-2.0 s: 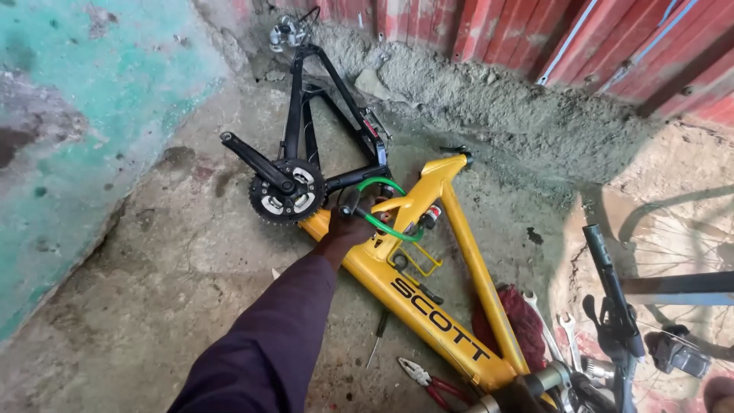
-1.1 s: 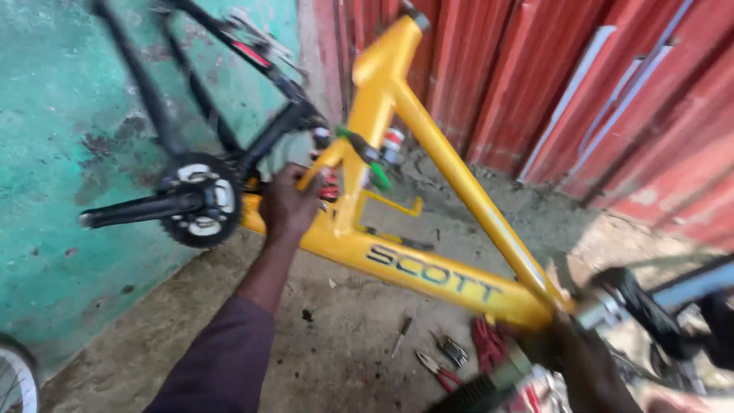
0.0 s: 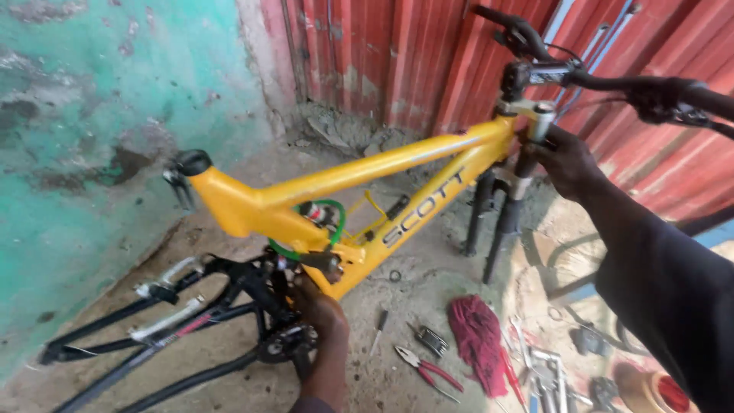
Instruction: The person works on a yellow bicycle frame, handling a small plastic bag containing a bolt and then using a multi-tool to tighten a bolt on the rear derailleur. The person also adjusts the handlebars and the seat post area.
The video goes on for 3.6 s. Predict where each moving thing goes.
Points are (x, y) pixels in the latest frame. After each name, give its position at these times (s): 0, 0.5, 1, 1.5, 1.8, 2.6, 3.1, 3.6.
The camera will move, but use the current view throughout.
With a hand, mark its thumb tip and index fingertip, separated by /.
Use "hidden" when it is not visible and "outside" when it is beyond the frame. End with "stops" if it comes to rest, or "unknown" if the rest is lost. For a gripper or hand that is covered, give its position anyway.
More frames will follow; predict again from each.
yellow Scott bicycle frame: (327, 239) (355, 244) (354, 246) (358, 265) (355, 272) (356, 253) (364, 259) (362, 250)
left hand: (299, 282)/(318, 272) (259, 295)/(252, 294) (187, 311)/(200, 351) (237, 345)/(240, 374) (239, 365)/(242, 396) (254, 349)/(270, 362) (250, 338)/(268, 351) (252, 337)/(258, 359)
right hand: (534, 150)/(529, 134) (540, 153)/(537, 141) (469, 196)/(465, 205) (399, 194)/(394, 198) (381, 201)/(378, 204) (389, 187)/(377, 195) (392, 188)/(385, 205) (379, 210)/(396, 201)

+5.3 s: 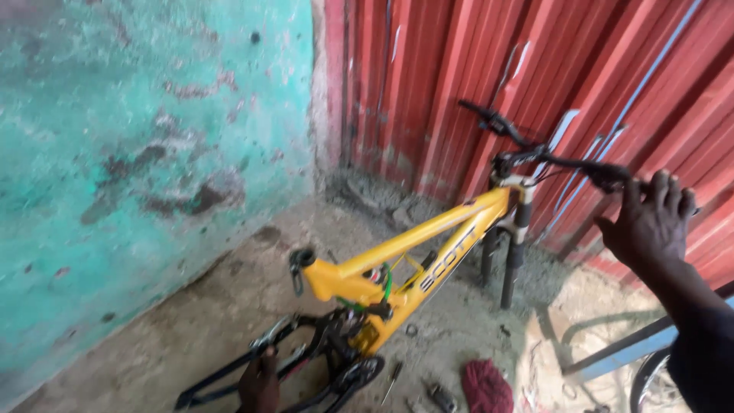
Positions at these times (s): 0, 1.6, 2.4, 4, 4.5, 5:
yellow Scott bicycle frame: (373, 293) (345, 291) stops
left hand: (269, 358)/(273, 361) outside outside unknown
right hand: (598, 221)/(626, 186) outside outside unknown

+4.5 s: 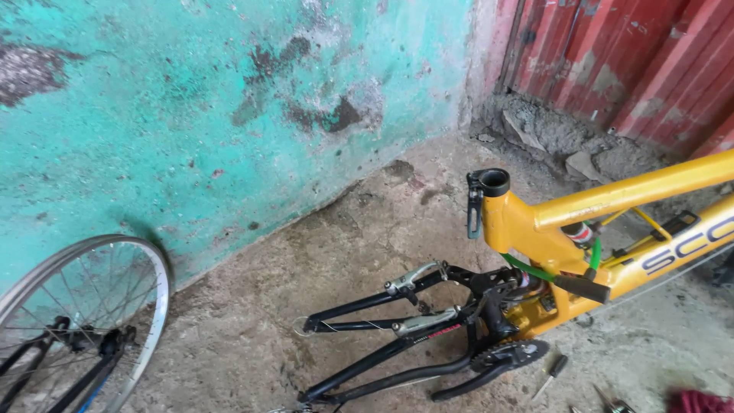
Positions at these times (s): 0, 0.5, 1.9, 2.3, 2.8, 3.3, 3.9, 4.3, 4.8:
small clear plastic bag: hidden outside (386, 388) outside outside outside stops

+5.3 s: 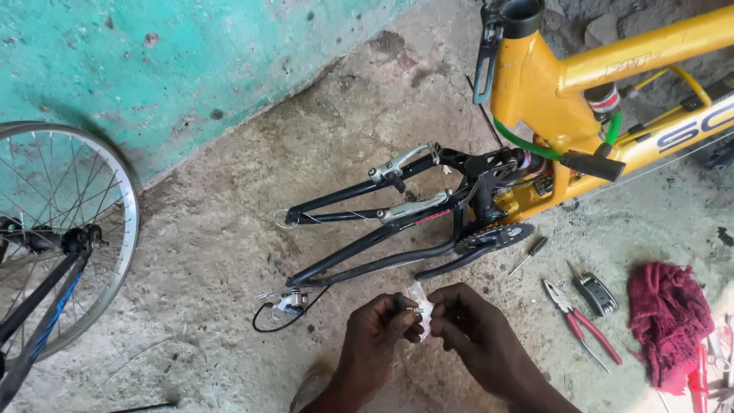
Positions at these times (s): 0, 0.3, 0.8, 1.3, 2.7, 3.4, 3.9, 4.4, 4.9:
small clear plastic bag: (421, 310) (418, 298) (415, 296) (414, 298) (413, 296) (413, 297) (408, 304) (409, 305) (422, 314)
black brake pad with threaded bolt: (407, 307) (416, 315) (412, 314) (406, 311) (409, 312) (411, 319) (350, 314) (296, 380) (300, 376)
small silver nut and washers: (424, 311) (433, 318) (430, 316) (431, 316) (428, 314) (430, 324) (431, 323) (415, 315) (494, 296)
left hand: (411, 319)/(415, 310) (421, 325)/(425, 325) (419, 320)/(423, 320) (419, 322)/(419, 319) (418, 318)/(424, 320) (420, 325)/(425, 329) (351, 312)/(355, 313) (297, 398)/(298, 371) (312, 377)/(310, 366)
right hand: (433, 328)/(430, 307) (431, 331)/(426, 319) (431, 329)/(429, 320) (431, 331)/(428, 315) (434, 322)/(428, 317) (430, 335)/(428, 330) (430, 336)/(431, 326) (417, 326)/(414, 321) (492, 301)/(492, 293)

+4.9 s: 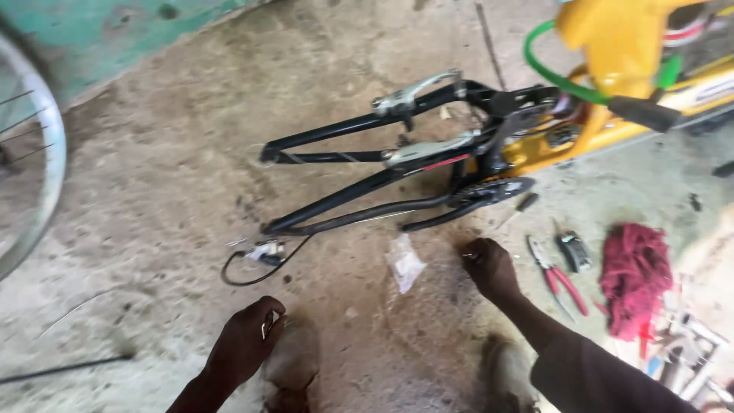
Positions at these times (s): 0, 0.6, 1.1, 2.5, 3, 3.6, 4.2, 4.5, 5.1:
black brake pad with threaded bolt: (268, 325) (403, 254) (404, 253) (413, 210) (414, 213) (362, 185) (392, 137) (399, 137) (401, 135)
small silver nut and washers: (469, 256) (461, 271) hidden hidden hidden hidden hidden hidden hidden
left hand: (281, 325)/(279, 314) (415, 266)/(412, 255) (432, 282)/(415, 238) (418, 227)/(413, 212) (417, 241)/(424, 206) (361, 189)/(365, 180) (390, 140)/(393, 133) (398, 142)/(403, 134) (397, 133)/(411, 122)
right hand: (467, 260)/(468, 252) (451, 282)/(449, 263) (432, 227)/(406, 241) (426, 233)/(421, 225) (430, 235)/(424, 228) (426, 234)/(404, 233) (437, 216)/(419, 218) (436, 207)/(421, 211) (419, 206)/(421, 192)

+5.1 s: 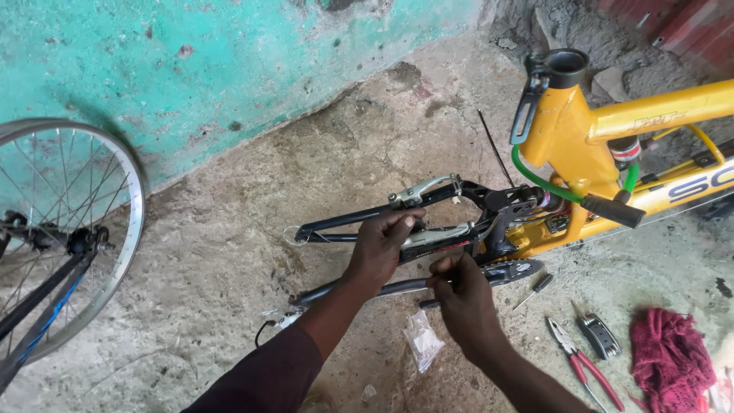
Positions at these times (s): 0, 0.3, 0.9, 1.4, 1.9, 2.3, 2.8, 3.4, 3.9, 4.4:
small silver nut and washers: hidden (478, 347) (478, 347) (480, 343) (477, 344) (477, 343) (469, 336) (439, 257) (432, 247) (430, 247)
right hand: (436, 286)/(436, 273) (464, 270)/(458, 266) (497, 346)/(503, 344) (482, 346)/(481, 340) (479, 346)/(479, 345) (474, 352)/(477, 357) (470, 344)/(475, 342) (436, 262)/(446, 259) (432, 250)/(441, 248) (428, 243)/(436, 244)

